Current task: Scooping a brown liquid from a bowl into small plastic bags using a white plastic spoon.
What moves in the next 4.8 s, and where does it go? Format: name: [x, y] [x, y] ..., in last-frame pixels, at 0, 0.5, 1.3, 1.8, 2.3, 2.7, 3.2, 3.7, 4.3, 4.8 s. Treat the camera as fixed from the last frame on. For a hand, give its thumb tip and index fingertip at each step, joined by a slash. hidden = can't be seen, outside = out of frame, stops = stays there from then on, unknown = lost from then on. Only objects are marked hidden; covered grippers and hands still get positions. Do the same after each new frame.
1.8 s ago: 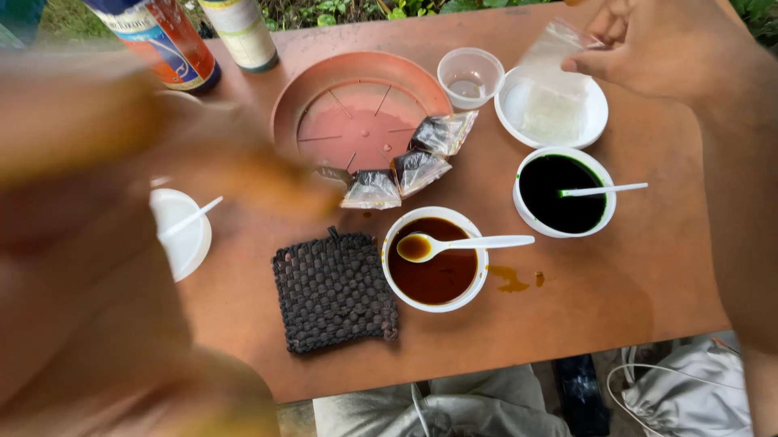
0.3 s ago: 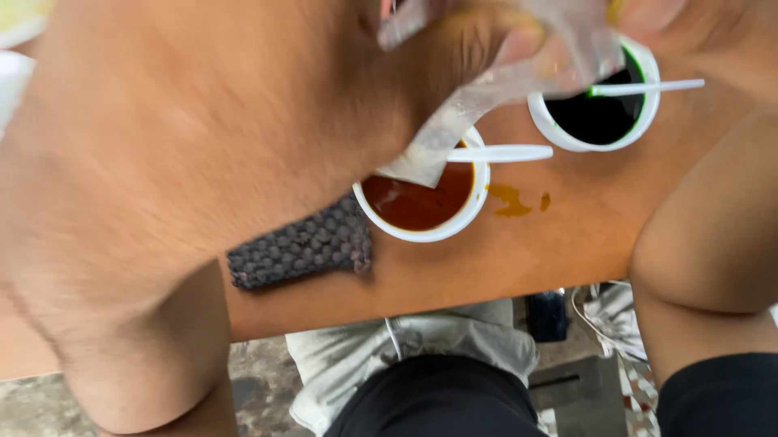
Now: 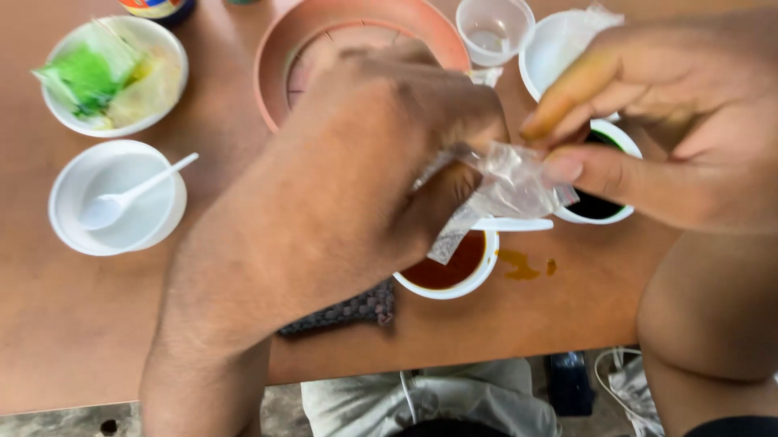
small clear zip bag: [501, 192] [505, 116] [512, 120] [524, 108] [532, 122] [531, 126] [538, 131] [541, 160] [512, 135] [493, 95]
left hand: [469, 178]/[482, 186] [551, 178]/[479, 17] [541, 140]/[490, 55] [602, 135]/[526, 40] [554, 103]/[506, 86] [520, 118]/[510, 94] [573, 159]/[525, 77] [597, 144]/[541, 110] [546, 177]/[508, 88] [554, 144]/[488, 46]
right hand: [539, 162]/[527, 126] [513, 103]/[573, 90] [541, 116]/[521, 86] [509, 156]/[536, 186] [482, 218]/[521, 191] [473, 242]/[499, 193] [491, 226]/[516, 204] [480, 246]/[518, 211] [481, 253]/[501, 205] [609, 178]/[580, 17]

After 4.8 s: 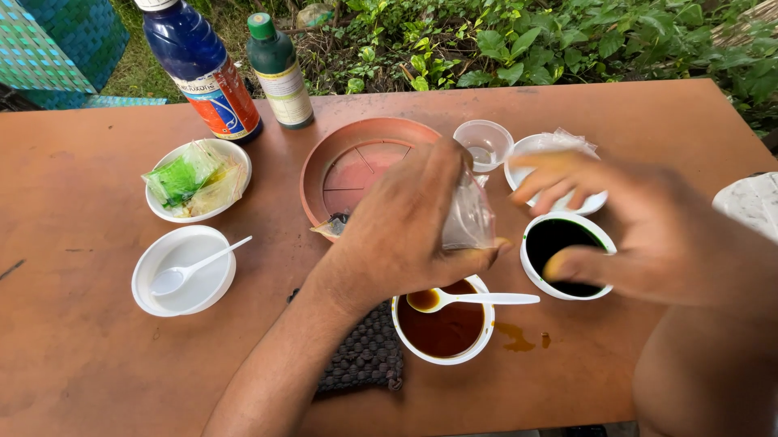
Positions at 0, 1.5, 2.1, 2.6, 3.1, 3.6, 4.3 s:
small clear zip bag: [468, 215] [389, 300] [391, 301] [393, 299] [395, 295] [396, 302] [396, 306]
white plastic spoon with brown stains: [468, 299] [461, 295] [460, 291] [462, 284] [461, 261] [455, 271] [437, 285]
left hand: [509, 244]/[463, 189] [416, 327]/[391, 284] [417, 326]/[391, 283] [422, 328]/[390, 283] [422, 319]/[394, 276] [424, 326]/[397, 280] [428, 327]/[392, 284]
right hand: [552, 267]/[521, 171] [480, 299]/[489, 296] [484, 293]/[488, 289] [488, 286]/[491, 282] [499, 260]/[505, 257] [487, 268]/[497, 265] [465, 289]/[476, 287]

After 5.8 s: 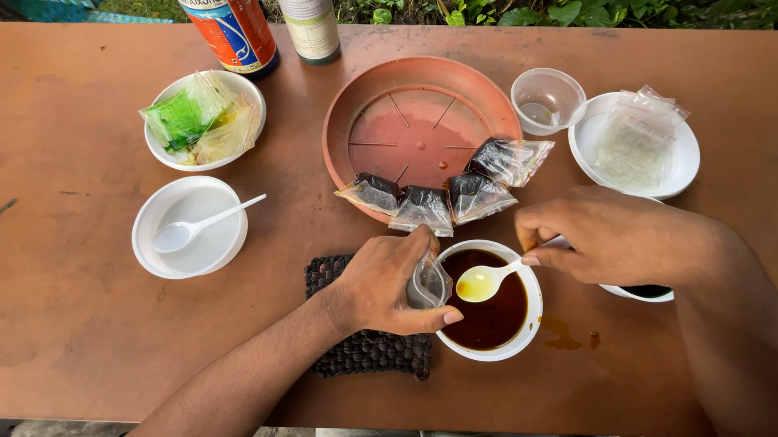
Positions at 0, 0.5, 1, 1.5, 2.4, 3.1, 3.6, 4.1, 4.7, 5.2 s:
white plastic spoon with brown stains: [507, 268] [503, 272] [501, 278] [497, 295] [500, 300] [533, 252] [507, 252] [483, 276] [483, 274] [534, 253]
right hand: [527, 261]/[550, 264] [522, 261]/[552, 258] [516, 267]/[547, 260] [507, 282]/[536, 279] [512, 288]/[541, 281] [565, 240]/[587, 238] [539, 250]/[561, 237] [497, 277]/[527, 277] [498, 275]/[534, 276] [566, 250]/[572, 249]

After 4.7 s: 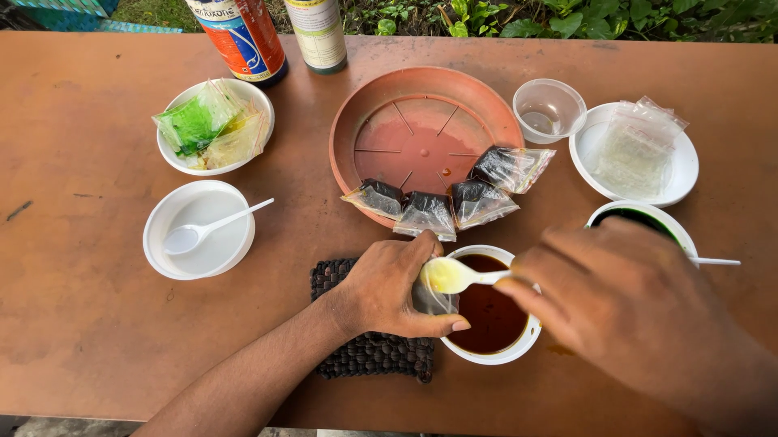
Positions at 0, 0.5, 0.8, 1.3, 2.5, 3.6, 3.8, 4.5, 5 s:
white plastic spoon with brown stains: [486, 278] [536, 259] [518, 265] [510, 271] [494, 292] [524, 250] [520, 248] [512, 256] [498, 268]
right hand: [500, 279]/[536, 280] [567, 256]/[574, 255] [544, 256]/[557, 267] [534, 254]/[557, 261] [511, 276]/[527, 278] [560, 237]/[568, 239] [561, 236]/[566, 232] [546, 253]/[562, 243] [528, 265]/[551, 264]

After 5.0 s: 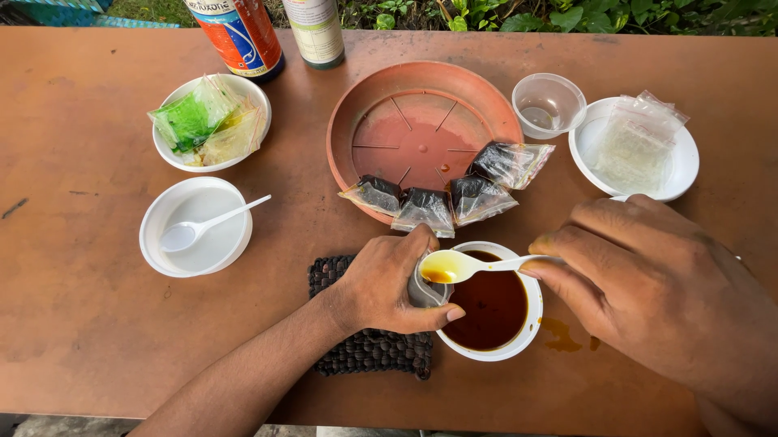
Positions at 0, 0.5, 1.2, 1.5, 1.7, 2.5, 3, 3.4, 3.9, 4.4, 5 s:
white plastic spoon with brown stains: [496, 266] [484, 266] [532, 264] [509, 269] [507, 272] [491, 272] [495, 291] [499, 297] [505, 302] [509, 304] [518, 291]
right hand: [526, 262]/[549, 261] [519, 255]/[551, 265] [564, 261]/[598, 256] [538, 260]/[571, 254] [526, 257]/[566, 254] [506, 260]/[542, 254] [509, 277]/[544, 268] [508, 284]/[540, 274] [515, 287]/[545, 276] [521, 287]/[550, 276] [533, 275]/[571, 266]

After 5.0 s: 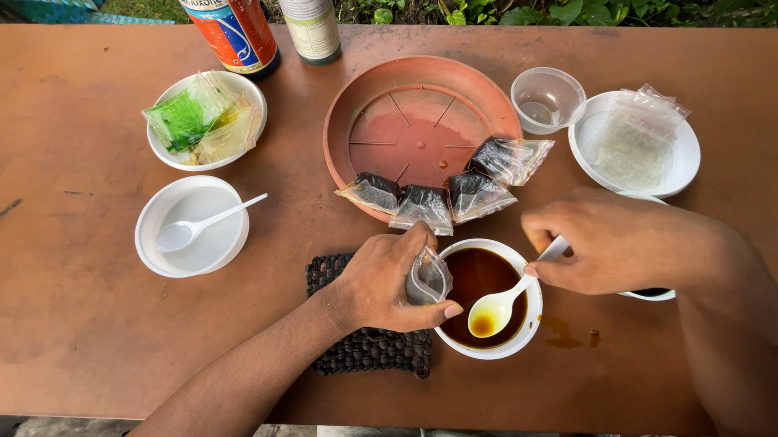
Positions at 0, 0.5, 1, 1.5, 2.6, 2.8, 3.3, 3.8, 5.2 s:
small clear zip bag: [428, 277] [426, 277] [427, 280] [423, 275] [417, 278] [413, 269] [397, 278] [407, 288] [411, 293]
white plastic spoon with brown stains: [518, 288] [525, 246] [503, 238] [483, 250] [508, 239] [496, 247] [497, 269] [494, 269] [504, 273]
left hand: [458, 309]/[427, 258] [456, 308]/[424, 256] [457, 306]/[424, 256] [453, 301]/[424, 252] [449, 307]/[414, 260] [446, 297]/[413, 250] [426, 301]/[405, 268] [435, 322]/[408, 271] [444, 322]/[413, 271]
right hand: [532, 271]/[570, 262] [556, 234]/[587, 228] [537, 230]/[587, 222] [506, 243]/[565, 240] [527, 241]/[551, 231] [511, 252]/[530, 237] [515, 269]/[531, 253] [511, 266]/[537, 256] [519, 265]/[548, 256]

